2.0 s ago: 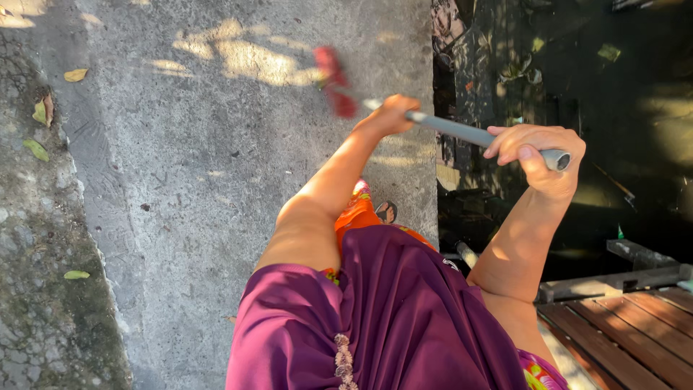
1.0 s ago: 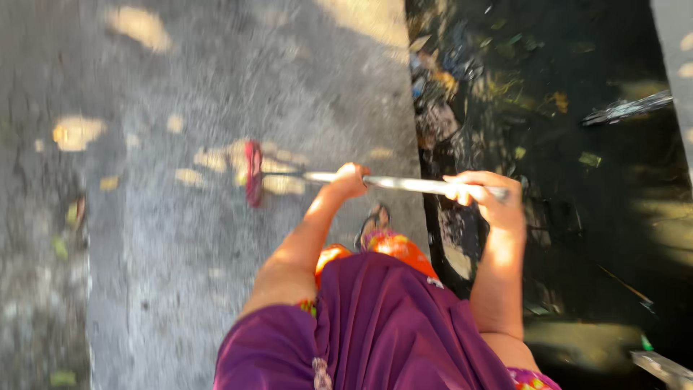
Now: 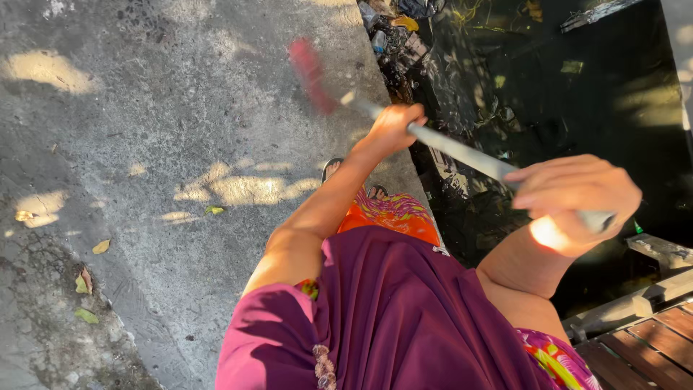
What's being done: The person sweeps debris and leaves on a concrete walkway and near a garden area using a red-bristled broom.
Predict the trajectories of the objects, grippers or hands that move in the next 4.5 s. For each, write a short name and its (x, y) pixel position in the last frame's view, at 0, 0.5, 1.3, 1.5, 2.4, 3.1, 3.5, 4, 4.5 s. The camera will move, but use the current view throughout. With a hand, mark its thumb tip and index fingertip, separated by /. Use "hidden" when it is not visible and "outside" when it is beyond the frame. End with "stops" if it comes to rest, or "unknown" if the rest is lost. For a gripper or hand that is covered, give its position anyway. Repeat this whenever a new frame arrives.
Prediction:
red-bristled broom with gray handle: (428, 136) (365, 103) (335, 89) (338, 86) outside outside outside outside outside
left hand: (422, 124)/(413, 123) (362, 115)/(360, 112) (334, 95)/(329, 90) (332, 97)/(328, 90) outside outside outside outside outside
right hand: (556, 188)/(543, 188) (449, 74)/(434, 75) (396, 61)/(394, 79) (407, 60)/(407, 71) outside outside outside outside outside

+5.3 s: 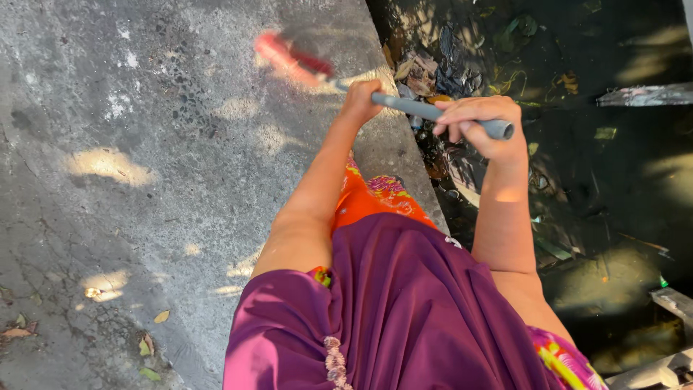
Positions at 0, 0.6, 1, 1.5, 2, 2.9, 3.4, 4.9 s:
red-bristled broom with gray handle: (392, 102) (499, 170) (442, 179) (428, 83) (424, 3) outside (415, 19) (476, 142)
left hand: (381, 98)/(379, 95) (477, 154)/(468, 152) (416, 178)/(413, 173) (424, 72)/(413, 72) (409, 33)/(406, 22) outside (392, 45)/(392, 39) (431, 127)/(441, 115)
right hand: (465, 128)/(448, 121) (611, 239)/(596, 216) (557, 191)/(539, 186) (485, 139)/(470, 132) outside/(552, 5) outside outside (583, 181)/(570, 173)

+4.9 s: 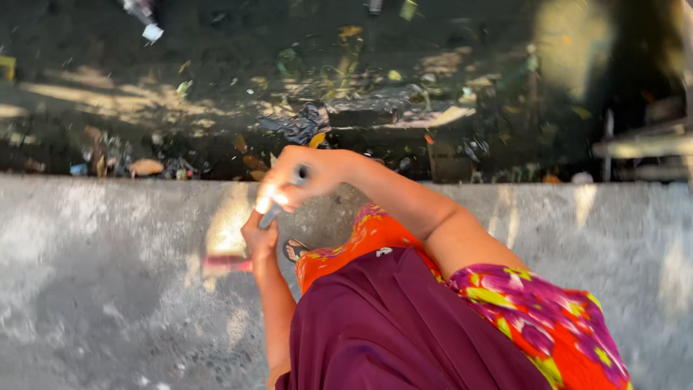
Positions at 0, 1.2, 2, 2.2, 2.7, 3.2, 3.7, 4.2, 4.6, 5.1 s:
red-bristled broom with gray handle: (269, 218) (154, 270) (42, 257) (31, 240) outside outside outside outside outside outside
left hand: (272, 219)/(268, 206) (196, 251)/(195, 255) (102, 235)/(100, 239) (96, 233)/(97, 233) (46, 213)/(43, 216) outside (26, 238)/(26, 240) outside outside outside
right hand: (280, 198)/(264, 210) (89, 249)/(87, 256) outside outside outside outside outside outside outside outside

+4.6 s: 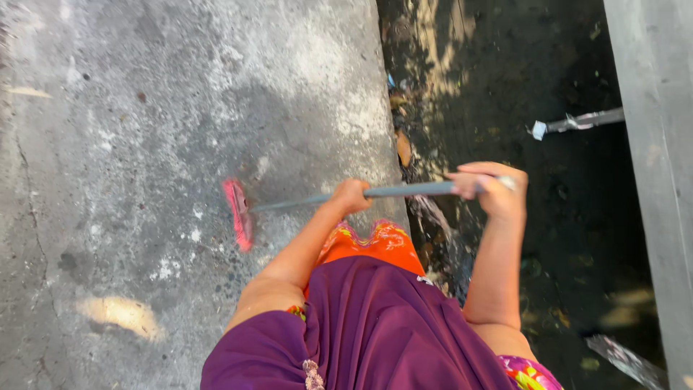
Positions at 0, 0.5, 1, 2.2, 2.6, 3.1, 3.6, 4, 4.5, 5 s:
red-bristled broom with gray handle: (379, 192) (403, 97) outside outside outside outside outside outside outside outside
left hand: (373, 197)/(371, 194) (412, 94)/(402, 94) (467, 23)/(465, 16) (370, 11)/(369, 6) outside outside outside outside outside outside
right hand: (479, 175)/(465, 165) (426, 135)/(413, 127) outside outside outside outside outside outside outside outside

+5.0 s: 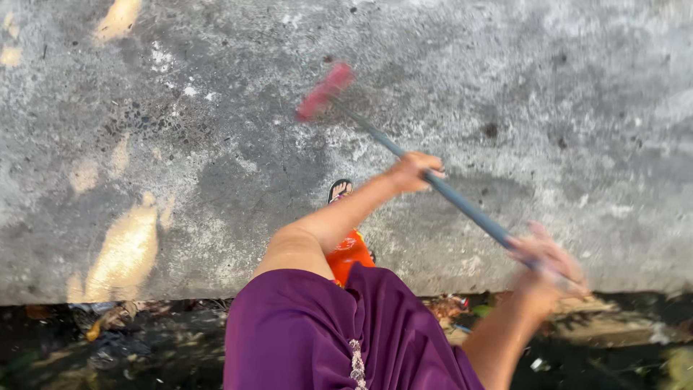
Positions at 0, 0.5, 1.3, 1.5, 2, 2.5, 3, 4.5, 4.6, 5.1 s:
red-bristled broom with gray handle: (437, 184) (383, 92) outside outside outside outside outside outside outside outside
left hand: (439, 178)/(434, 175) (380, 107)/(382, 101) (378, 12)/(379, 2) outside outside outside outside outside outside outside
right hand: (551, 235)/(524, 235) (433, 115)/(424, 106) outside outside outside outside outside outside outside outside

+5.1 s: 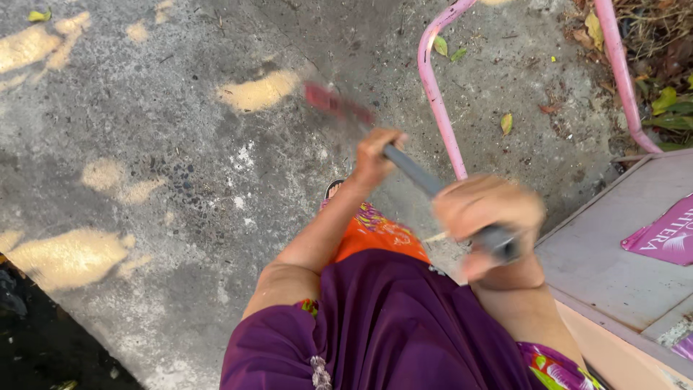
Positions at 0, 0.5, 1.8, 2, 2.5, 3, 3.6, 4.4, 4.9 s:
red-bristled broom with gray handle: (398, 159) (376, 86) (378, 3) outside outside outside outside outside outside
left hand: (399, 142)/(399, 138) (389, 70)/(388, 70) (384, 31)/(380, 30) outside outside outside outside outside outside
right hand: (469, 277)/(466, 236) (347, 131)/(385, 122) outside outside outside outside outside outside outside

